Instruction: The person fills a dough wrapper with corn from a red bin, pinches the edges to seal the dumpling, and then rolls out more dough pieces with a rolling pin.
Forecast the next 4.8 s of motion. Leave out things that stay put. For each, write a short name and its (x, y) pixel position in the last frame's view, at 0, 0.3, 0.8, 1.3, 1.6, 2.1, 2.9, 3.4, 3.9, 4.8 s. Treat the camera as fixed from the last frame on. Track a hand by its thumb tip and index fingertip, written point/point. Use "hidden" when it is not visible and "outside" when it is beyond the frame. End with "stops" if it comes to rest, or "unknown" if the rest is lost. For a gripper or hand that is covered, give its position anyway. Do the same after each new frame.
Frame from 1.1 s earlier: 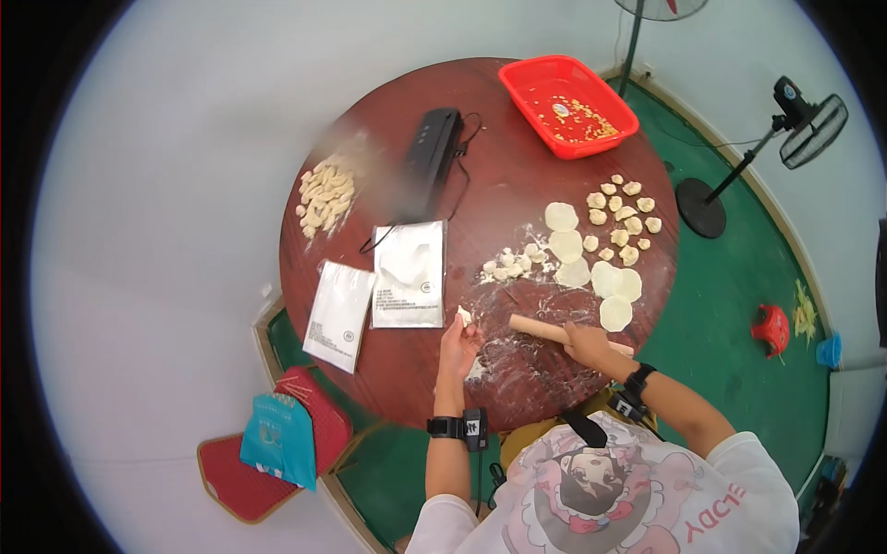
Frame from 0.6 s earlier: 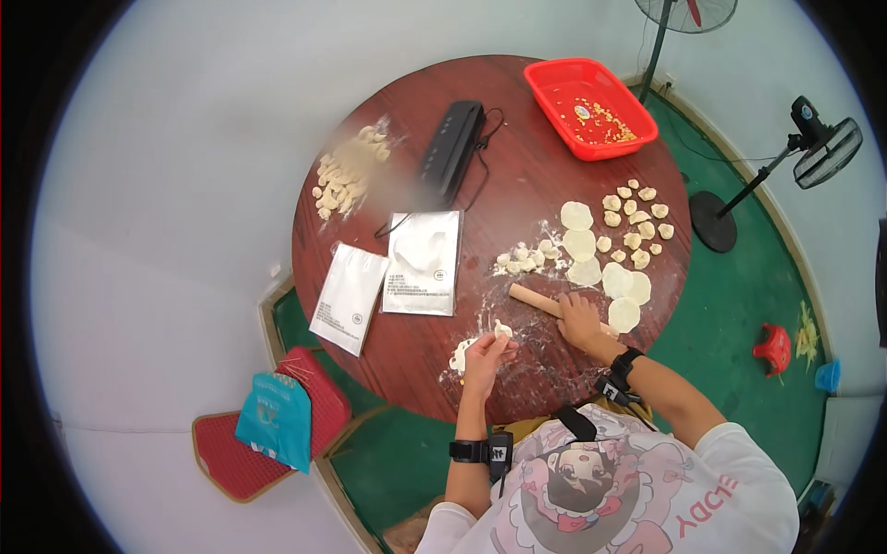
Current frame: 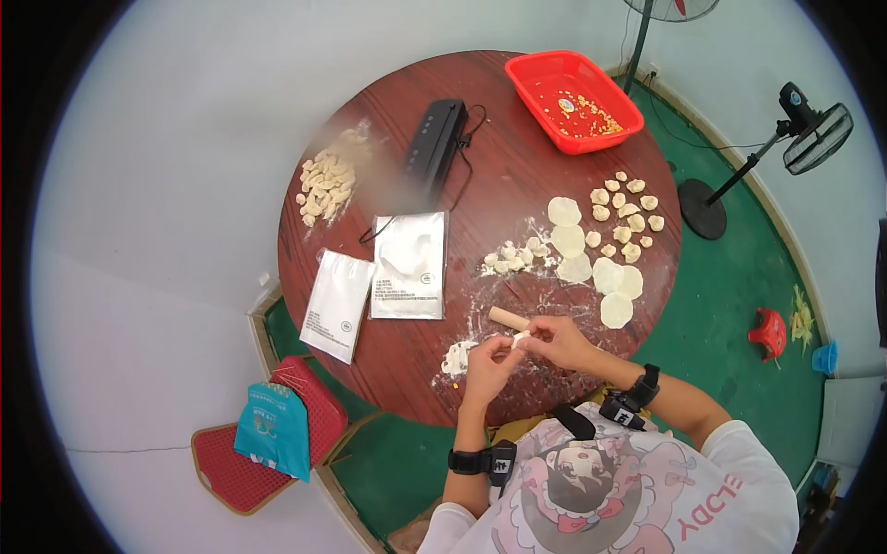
wooden rolling pin: (541, 330) (538, 347) (534, 383) (525, 382) (542, 357) (562, 340) (476, 290) stops
small dough piece: (520, 338) (522, 333) (510, 337) (447, 347) (457, 346) (495, 347) (470, 395) (461, 376) (529, 350) (561, 342)
left hand: (520, 348)/(519, 340) (515, 344)/(523, 343) (504, 333)/(518, 332) (445, 343)/(455, 345) (455, 342)/(465, 345) (496, 343)/(504, 340) (468, 389)/(478, 386) (458, 373)/(470, 367) (517, 351)/(530, 354) (560, 346)/(558, 343)
right hand: (522, 344)/(524, 338) (525, 343)/(524, 330) (517, 351)/(513, 327) (530, 396)/(536, 380) (546, 370)/(552, 358) (565, 352)/(572, 338) (472, 298)/(486, 290) (461, 364)/(463, 363) (530, 355)/(530, 357) (564, 342)/(564, 344)

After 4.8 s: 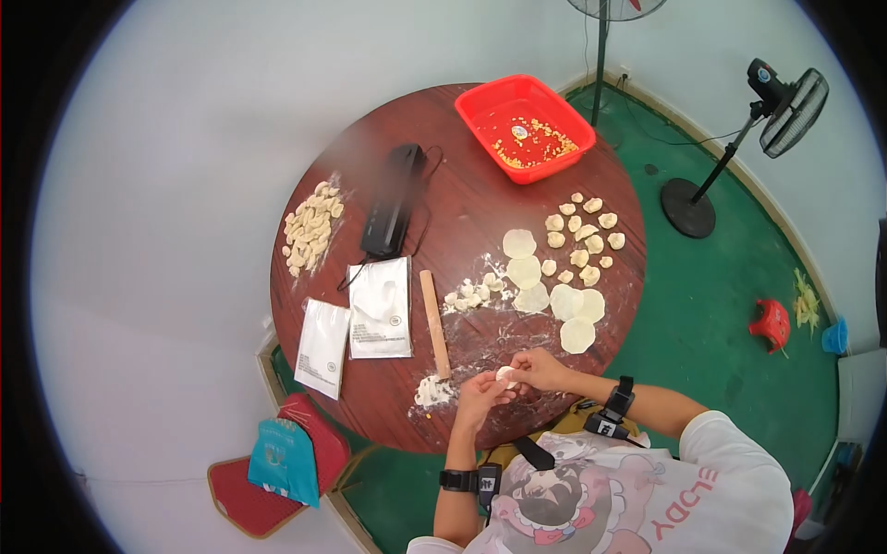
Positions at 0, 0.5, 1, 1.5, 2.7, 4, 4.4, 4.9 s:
small dough piece: (506, 375) (514, 373) (516, 375) (522, 385) hidden hidden hidden (494, 372)
left hand: (504, 379)/(505, 376) (509, 375)/(509, 374) (515, 374)/(518, 375) (523, 387)/(526, 387) unknown

